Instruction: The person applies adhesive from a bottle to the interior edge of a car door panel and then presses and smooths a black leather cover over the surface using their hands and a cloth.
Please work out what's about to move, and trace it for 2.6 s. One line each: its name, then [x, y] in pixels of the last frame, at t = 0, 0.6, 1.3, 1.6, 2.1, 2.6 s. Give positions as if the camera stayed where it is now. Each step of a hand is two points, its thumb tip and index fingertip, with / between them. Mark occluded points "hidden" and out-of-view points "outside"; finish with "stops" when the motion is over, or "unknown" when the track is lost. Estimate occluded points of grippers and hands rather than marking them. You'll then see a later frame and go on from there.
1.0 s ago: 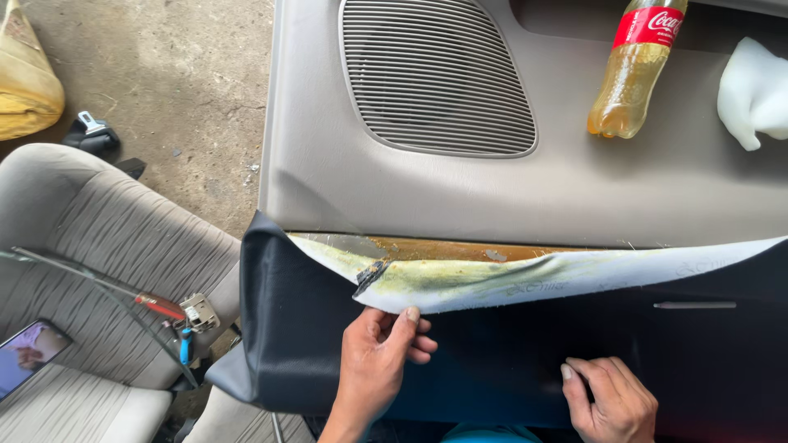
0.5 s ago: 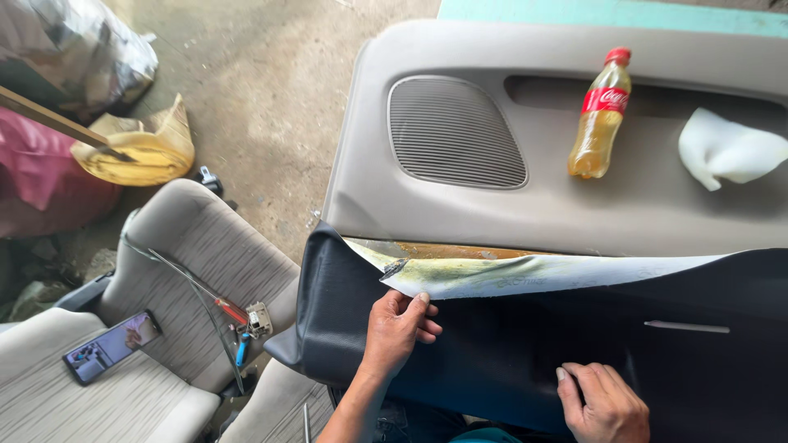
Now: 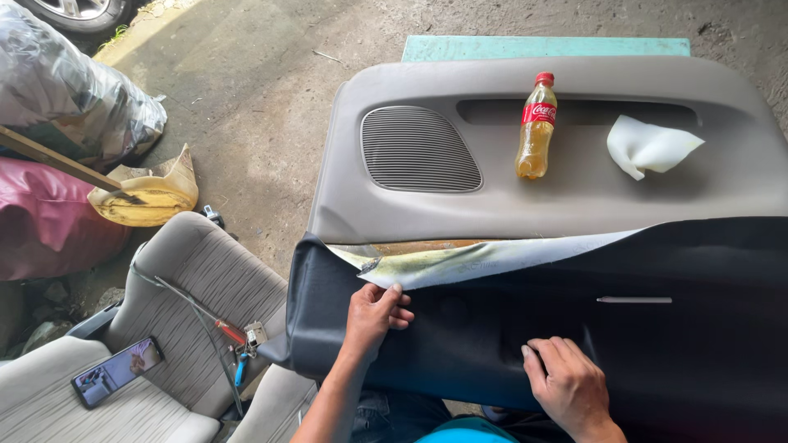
black leather cover: [536, 317] [549, 316] [549, 313] [549, 313] [507, 327] [485, 344]
left hand: [397, 284]/[400, 288] [399, 282]/[403, 286] [400, 281]/[404, 285] [400, 282]/[404, 286] [396, 292]/[404, 293] [392, 301]/[404, 306]
right hand: [528, 350]/[532, 349] [533, 350]/[536, 345] [534, 348]/[537, 348] [533, 348]/[536, 349] [527, 351]/[531, 353] [541, 374]/[549, 370]

